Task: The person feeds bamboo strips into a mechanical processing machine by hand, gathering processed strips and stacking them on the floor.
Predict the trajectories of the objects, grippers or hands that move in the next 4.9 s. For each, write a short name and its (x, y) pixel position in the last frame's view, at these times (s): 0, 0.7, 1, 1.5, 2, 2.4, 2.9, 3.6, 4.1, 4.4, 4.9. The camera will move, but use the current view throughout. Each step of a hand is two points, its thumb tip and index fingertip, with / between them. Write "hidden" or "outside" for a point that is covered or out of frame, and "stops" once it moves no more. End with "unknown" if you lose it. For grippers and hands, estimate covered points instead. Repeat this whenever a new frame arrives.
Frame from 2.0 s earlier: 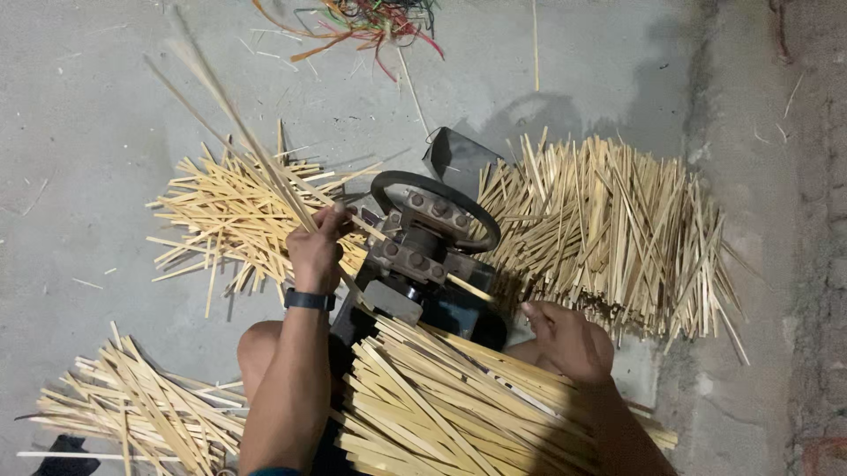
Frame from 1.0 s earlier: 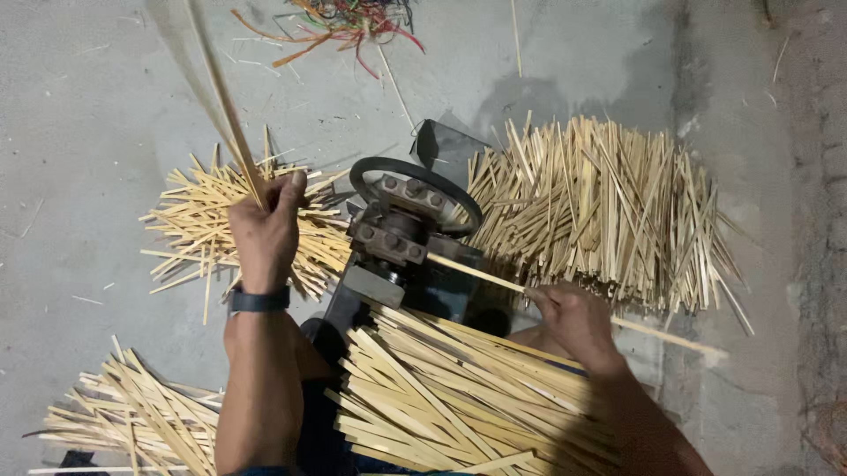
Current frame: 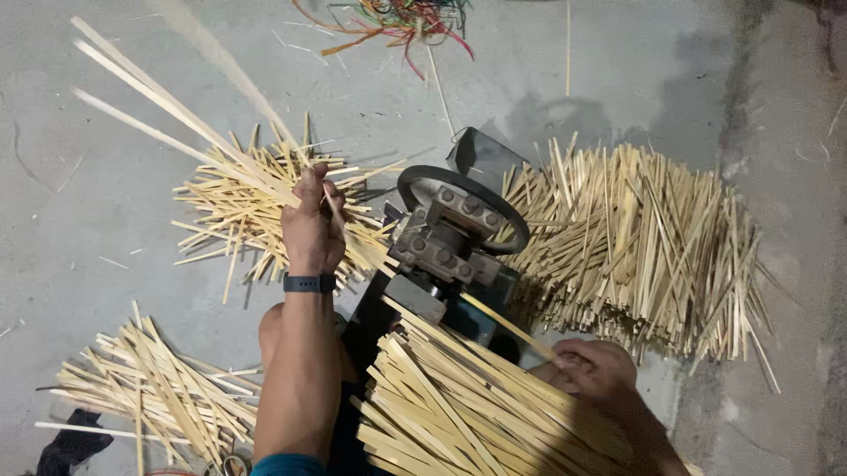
bunch of thin bamboo strips: (212, 145) (291, 128) (294, 140) (321, 129) (231, 122) (300, 131) (250, 109) (209, 119) (510, 227) (204, 132) (309, 151)
bamboo strip: (569, 364) (553, 310) (491, 280) hidden hidden hidden hidden hidden hidden hidden hidden
bamboo strip: hidden hidden hidden hidden (598, 327) (512, 290) hidden hidden hidden hidden hidden
bamboo strip: hidden hidden hidden hidden hidden hidden hidden hidden (470, 320) (605, 327) (392, 223)
left hand: (302, 171)/(325, 170) (349, 189)/(346, 198) (361, 187)/(366, 195) (365, 184)/(370, 203) (317, 173)/(328, 182) (366, 197)/(364, 198) (324, 161)/(337, 179) (288, 173)/(320, 177) (433, 298)/(456, 294) (272, 221)/(291, 201) (340, 256)/(350, 243)
right hand: (553, 357)/(555, 346) (533, 311)/(532, 298) (524, 305)/(528, 295) (507, 299)/(510, 258) (642, 346)/(637, 352) (567, 322)/(568, 322) (524, 328)/(524, 323) (515, 337)/(514, 324) (528, 297)/(528, 285) (571, 318)/(571, 315) (527, 292)/(534, 296)

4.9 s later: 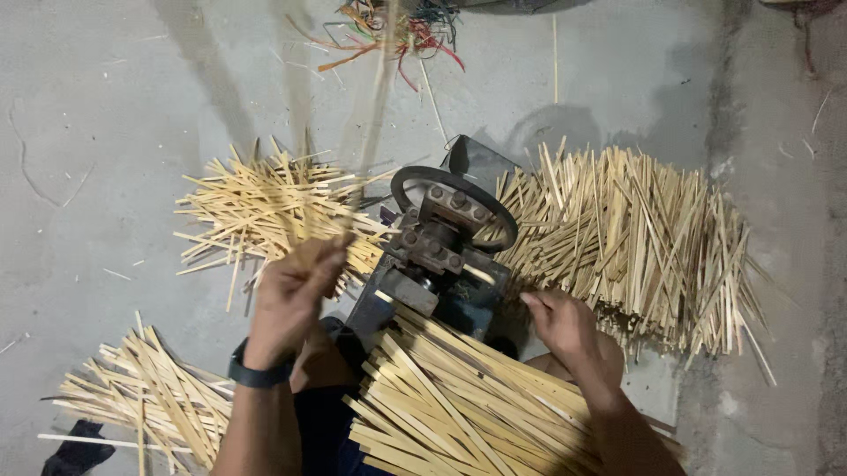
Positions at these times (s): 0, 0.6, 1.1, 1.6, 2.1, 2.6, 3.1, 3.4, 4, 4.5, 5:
bunch of thin bamboo strips: (311, 165) (345, 155) (221, 162) (228, 172) (290, 171) (297, 172) (280, 143) (555, 356) (326, 171) (323, 123) (530, 213)
bamboo strip: hidden (624, 344) (491, 285) hidden hidden hidden hidden hidden hidden hidden hidden
bamboo strip: hidden hidden hidden hidden (631, 370) (499, 300) hidden hidden hidden hidden hidden
bamboo strip: hidden hidden hidden hidden hidden hidden hidden (573, 330) (517, 301) hidden hidden
left hand: (341, 263)/(351, 251) (314, 241)/(328, 227) (282, 217)/(289, 225) (274, 198)/(278, 202) (323, 204)/(329, 215) (369, 226)/(370, 230) (352, 191)/(354, 172) (473, 304)/(499, 307) (380, 222)/(374, 223) (377, 189)/(378, 171) (407, 254)/(423, 223)
right hand: (525, 299)/(532, 302) (578, 333)/(583, 324) (516, 301)/(515, 296) (543, 378)/(548, 381) (628, 370)/(619, 366) (528, 316)/(530, 318) (529, 323)/(534, 305) (539, 327)/(540, 308) (534, 310)/(534, 310) (527, 312)/(532, 293) (588, 323)/(587, 329)

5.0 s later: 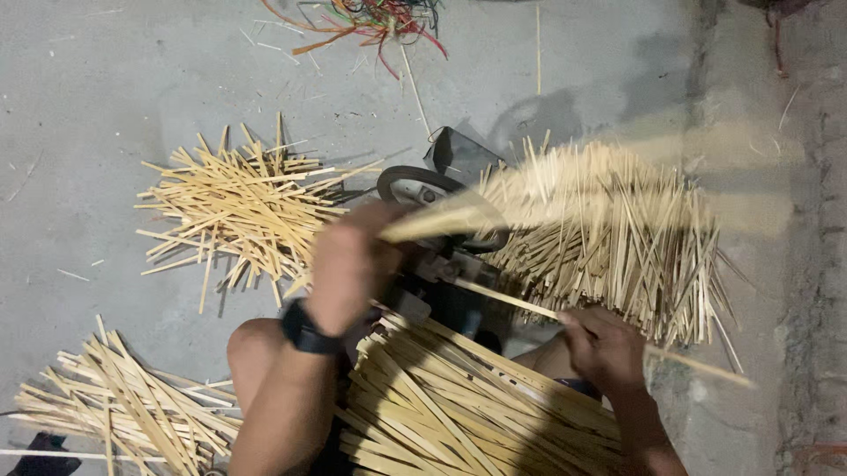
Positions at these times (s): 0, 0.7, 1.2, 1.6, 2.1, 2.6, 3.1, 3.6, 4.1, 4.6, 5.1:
bunch of thin bamboo strips: (516, 205) (306, 146) (302, 146) (302, 152) (287, 138) (520, 312) (312, 142) (290, 141) (215, 133) (291, 148) (225, 138)
bamboo strip: hidden hidden (553, 349) (562, 326) (328, 191) hidden hidden hidden hidden hidden hidden
bamboo strip: hidden hidden hidden hidden hidden hidden (516, 297) (332, 199) hidden hidden hidden
bamboo strip: hidden hidden hidden hidden hidden hidden hidden hidden (570, 356) (490, 284) (286, 174)
left hand: (386, 246)/(404, 213) (352, 197)/(350, 207) (346, 201)/(346, 206) (357, 207)/(357, 215) (350, 191)/(349, 189) (460, 287)/(476, 289) (358, 197)/(352, 203) (345, 186)/(357, 196) (285, 168)/(296, 184) (359, 204)/(353, 209) (313, 178)/(321, 175)
right hand: (563, 313)/(560, 318) (512, 333)/(507, 322) (578, 367)/(577, 359) (570, 339)/(570, 328) (520, 327)/(520, 304) (524, 321)/(528, 312) (508, 297)/(516, 302) (517, 372)/(518, 373) (561, 356)/(556, 353) (508, 299)/(509, 286) (526, 368)/(523, 370)

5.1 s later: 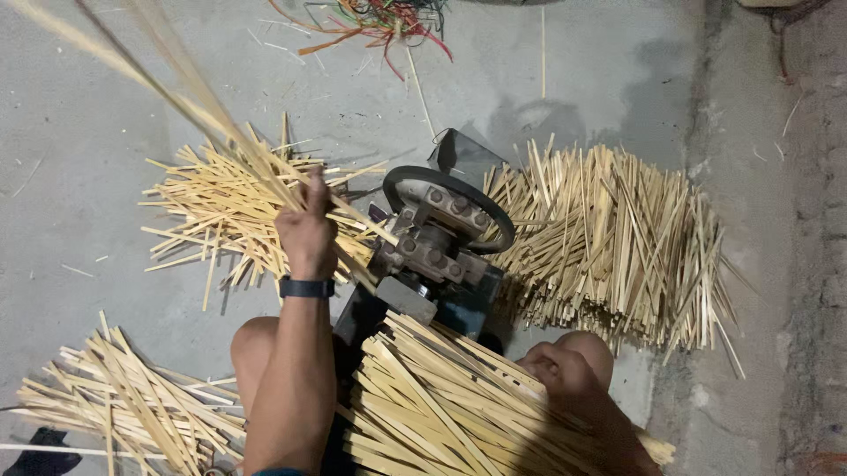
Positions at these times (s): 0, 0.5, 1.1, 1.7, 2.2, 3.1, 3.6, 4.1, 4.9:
bunch of thin bamboo strips: (232, 139) (192, 163) (234, 147) (274, 158) (205, 153) (233, 139) (298, 142) (193, 158) (266, 148)
bamboo strip: hidden hidden (578, 338) (371, 225) hidden hidden hidden hidden hidden
bamboo strip: hidden hidden hidden hidden hidden (596, 341) (378, 221) hidden hidden
bamboo strip: hidden hidden hidden hidden hidden hidden hidden (549, 368) (579, 332)
left hand: (318, 179)/(325, 176) (275, 180)/(294, 182) (291, 176)/(315, 191) (348, 198)/(353, 202) (313, 168)/(329, 177) (315, 186)/(325, 207) (362, 196)/(365, 206) (269, 174)/(289, 177) (338, 192)/(339, 217)
right hand: (526, 370)/(523, 372) (529, 369)/(524, 371) (583, 350)/(582, 341) (523, 317)/(531, 331) (531, 347)/(534, 336) (559, 327)/(556, 325) (511, 327)/(510, 327) (541, 367)/(537, 357) (547, 325)/(545, 314)

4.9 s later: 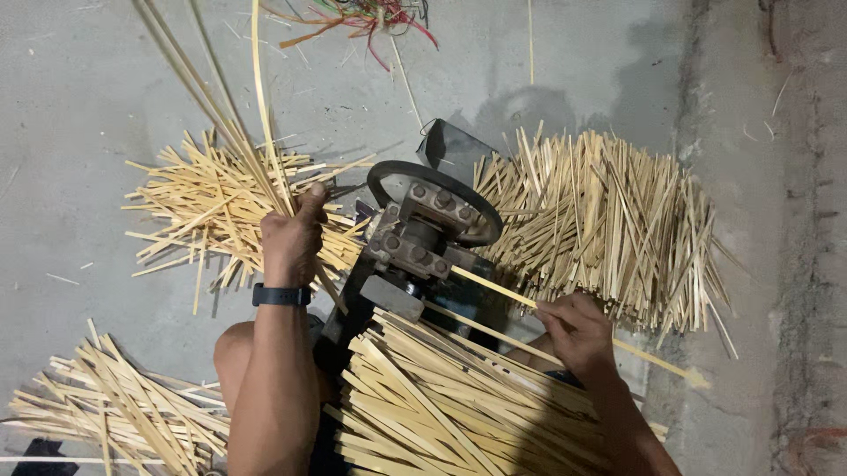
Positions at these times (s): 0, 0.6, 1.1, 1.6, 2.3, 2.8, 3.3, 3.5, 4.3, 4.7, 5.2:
bunch of thin bamboo strips: (245, 145) (254, 150) (175, 178) (235, 146) (531, 344) (251, 144) (268, 141) (298, 106) (234, 140) (284, 153) (249, 136)
bamboo strip: (572, 321) (355, 214) hidden hidden hidden hidden hidden hidden hidden hidden hidden
bamboo strip: hidden hidden (573, 335) (477, 280) hidden hidden hidden hidden hidden hidden hidden
bamboo strip: hidden hidden hidden hidden (537, 303) (572, 320) (335, 195) hidden hidden hidden hidden
bamboo strip: hidden hidden hidden hidden hidden hidden hidden hidden (593, 336) (481, 285) hidden
left hand: (322, 188)/(325, 213) (337, 192)/(342, 203) (253, 179)/(279, 177) (321, 195)/(323, 202) (456, 308)/(472, 308) (318, 188)/(320, 207) (341, 192)/(346, 198) (336, 190)/(349, 179) (295, 181)/(316, 198) (324, 189)/(333, 210) (314, 174)/(314, 163)
right hand: (540, 315)/(537, 304) (516, 330)/(515, 319) (560, 334)/(556, 328) (522, 305)/(516, 297) (506, 323)/(512, 297) (529, 302)/(527, 303) (509, 322)/(509, 314) (507, 324)/(508, 302) (557, 320)/(560, 331) (511, 307)/(507, 303) (522, 373)/(520, 369)

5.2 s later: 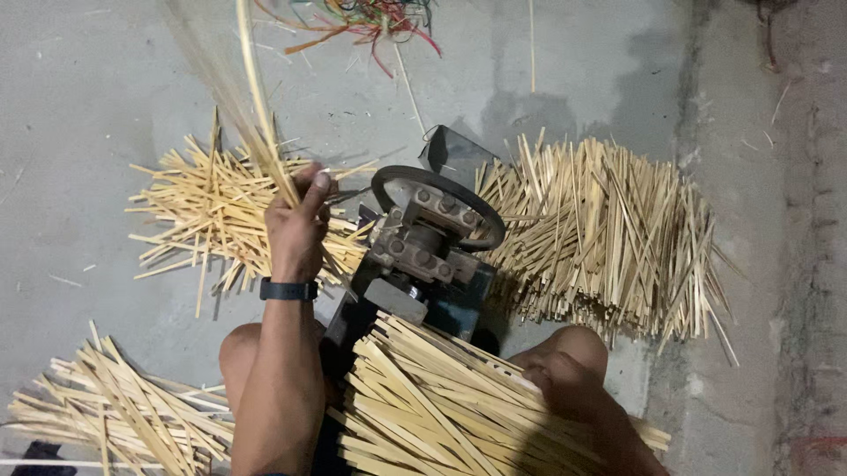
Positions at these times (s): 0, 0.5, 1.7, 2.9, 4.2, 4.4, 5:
bunch of thin bamboo strips: (258, 139) (154, 151) (552, 367) (244, 134) (176, 180) (176, 179) (247, 159)
bamboo strip: hidden hidden (579, 317) (311, 195) hidden hidden hidden
bamboo strip: hidden hidden hidden hidden (563, 368) (572, 343) (478, 284)
left hand: (322, 177)/(322, 167) (237, 179)/(251, 189) (461, 321)/(466, 330) (308, 177)/(321, 178) (249, 177)/(275, 175) (247, 179)/(273, 175) (309, 182)/(314, 202)
right hand: (524, 379)/(521, 375) (586, 349)/(585, 343) (512, 330)/(515, 306) (527, 351)/(533, 352) (549, 360)/(545, 355) (577, 350)/(574, 345) (528, 314)/(525, 304)

